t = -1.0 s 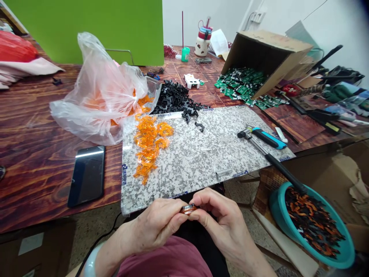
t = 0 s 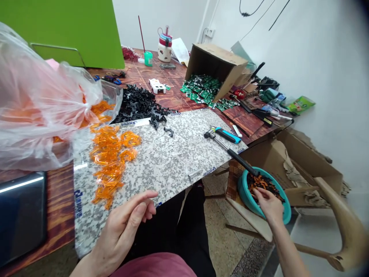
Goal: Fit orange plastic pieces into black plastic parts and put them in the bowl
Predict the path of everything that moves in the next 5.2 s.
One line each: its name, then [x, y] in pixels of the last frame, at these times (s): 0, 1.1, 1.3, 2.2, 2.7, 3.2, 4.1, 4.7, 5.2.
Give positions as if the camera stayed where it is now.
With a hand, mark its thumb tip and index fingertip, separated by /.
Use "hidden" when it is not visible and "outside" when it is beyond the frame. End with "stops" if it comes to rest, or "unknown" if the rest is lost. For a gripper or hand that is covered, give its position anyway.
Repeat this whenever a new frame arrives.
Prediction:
black plastic part: [169, 132] [160, 140] [145, 194] [147, 192] [149, 195] [148, 195] [149, 205] stops
left hand: [142, 205]/[157, 196] [141, 202]/[153, 192] [138, 199]/[147, 193] [146, 197]/[156, 211] [146, 202]/[157, 210] [145, 200]/[153, 211] [146, 209]/[150, 228] [148, 203]/[155, 208] [148, 204]/[156, 210]
right hand: [253, 187]/[254, 191] [164, 144]/[162, 147] [153, 189]/[152, 196] [169, 179]/[166, 182] [156, 207]/[151, 215] [149, 213]/[145, 217] [157, 208]/[158, 209] [158, 214]/[163, 197] [158, 210]/[158, 201]

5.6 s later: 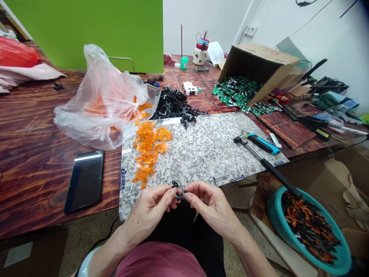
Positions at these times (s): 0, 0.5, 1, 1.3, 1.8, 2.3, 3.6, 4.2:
black plastic part: [178, 192] [179, 179] [178, 192] [173, 194] [163, 179] [165, 178] [173, 183] [174, 182]
orange plastic piece: hidden hidden hidden hidden [159, 147] [193, 158] [175, 185] [175, 184]
left hand: [176, 191]/[181, 202] [177, 189]/[186, 192] [175, 197]/[179, 212] [171, 198]/[171, 218] [160, 183]/[165, 192] [162, 182]/[167, 189] [175, 190]/[176, 198] [173, 191]/[176, 201]
right hand: [186, 195]/[183, 195] [185, 190]/[182, 190] [184, 194]/[180, 197] [180, 194]/[178, 204] [159, 149]/[162, 148] [195, 162]/[191, 162] [184, 186]/[179, 183] [183, 187]/[179, 185]

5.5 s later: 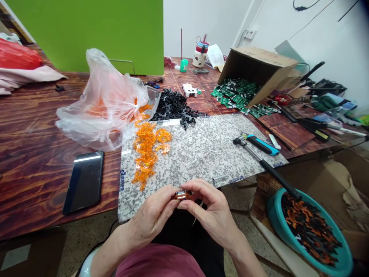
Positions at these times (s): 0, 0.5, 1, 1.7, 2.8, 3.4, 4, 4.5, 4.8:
black plastic part: hidden hidden hidden [188, 130] [173, 180] [173, 179] [175, 180] [173, 181] [173, 184]
left hand: [177, 200]/[185, 202] [175, 192]/[182, 187] [175, 192]/[185, 194] [174, 192]/[183, 198] [171, 180]/[180, 177] [170, 183]/[180, 180] [173, 184]/[181, 192] [170, 184]/[175, 194] [171, 188]/[176, 197]
right hand: [181, 203]/[180, 192] [254, 204]/[254, 206] [307, 169]/[311, 160] [189, 133]/[189, 138] [205, 150]/[204, 154] [177, 190]/[173, 196] [177, 193]/[173, 201] [179, 193]/[177, 195] [182, 190]/[182, 196]

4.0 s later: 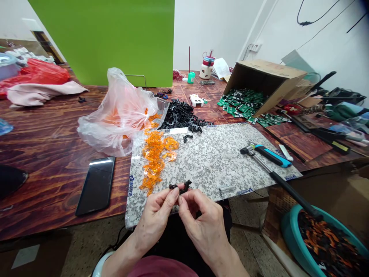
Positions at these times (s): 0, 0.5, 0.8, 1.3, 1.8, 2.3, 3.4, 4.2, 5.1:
black plastic part: [182, 188] [180, 189] [179, 192] [178, 201] [182, 201] [183, 199] [183, 191] [179, 195] [170, 186]
left hand: [179, 191]/[187, 201] [177, 191]/[182, 202] [178, 196]/[182, 206] [181, 206]/[179, 226] [180, 198]/[187, 205] [180, 198]/[186, 206] [181, 199]/[185, 207] [179, 202]/[176, 222] [160, 182]/[174, 193]
right hand: [183, 201]/[180, 209] [185, 201]/[183, 203] [188, 198]/[188, 204] [187, 212]/[189, 214] [188, 209]/[198, 204] [187, 205]/[191, 197] [190, 189]/[188, 191] [184, 193]/[184, 203] [175, 156]/[178, 158]

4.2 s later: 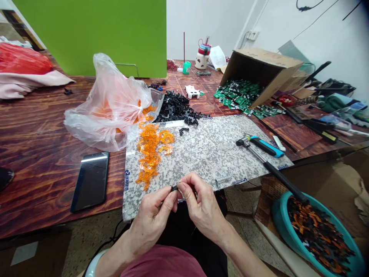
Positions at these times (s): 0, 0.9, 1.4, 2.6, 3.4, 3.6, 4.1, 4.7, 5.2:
black plastic part: [175, 188] [166, 179] [171, 181] [173, 181] [175, 182] [175, 183] [176, 184] [181, 195] [189, 197]
orange plastic piece: hidden [171, 157] [189, 173] [193, 175] [179, 184] [178, 186] [177, 186] [181, 198] [190, 200]
orange plastic piece: hidden [169, 157] [184, 156] stops
left hand: [176, 194]/[173, 214] [156, 176]/[170, 186] [168, 184]/[174, 192] [164, 178]/[177, 191] [168, 183]/[181, 196] [170, 187]/[182, 198] [177, 192]/[181, 204] [178, 203]/[181, 219] [181, 202]/[188, 191]
right hand: [180, 185]/[181, 195] [171, 149]/[174, 151] [185, 158]/[192, 164] [199, 176]/[197, 176] [189, 186]/[185, 185] [187, 188]/[183, 185] [188, 189]/[182, 187] [184, 198]/[182, 202] [199, 200]/[196, 198]

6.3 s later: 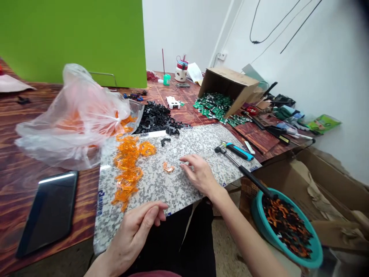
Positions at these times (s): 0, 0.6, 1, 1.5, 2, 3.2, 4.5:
black plastic part: [165, 141] [163, 150] [154, 226] [167, 200] [162, 192] [164, 198] [164, 217]
left hand: [158, 209]/[169, 210] [151, 202]/[163, 201] [158, 202]/[156, 223] [165, 201]/[168, 215] [159, 198]/[168, 195] [163, 202]/[169, 204] [165, 218]/[168, 239]
right hand: [183, 162]/[180, 159] [168, 152]/[166, 150] [162, 214]/[154, 211] [200, 160]/[198, 162] [166, 206]/[162, 210] [166, 210]/[162, 217] [167, 223]/[175, 216]

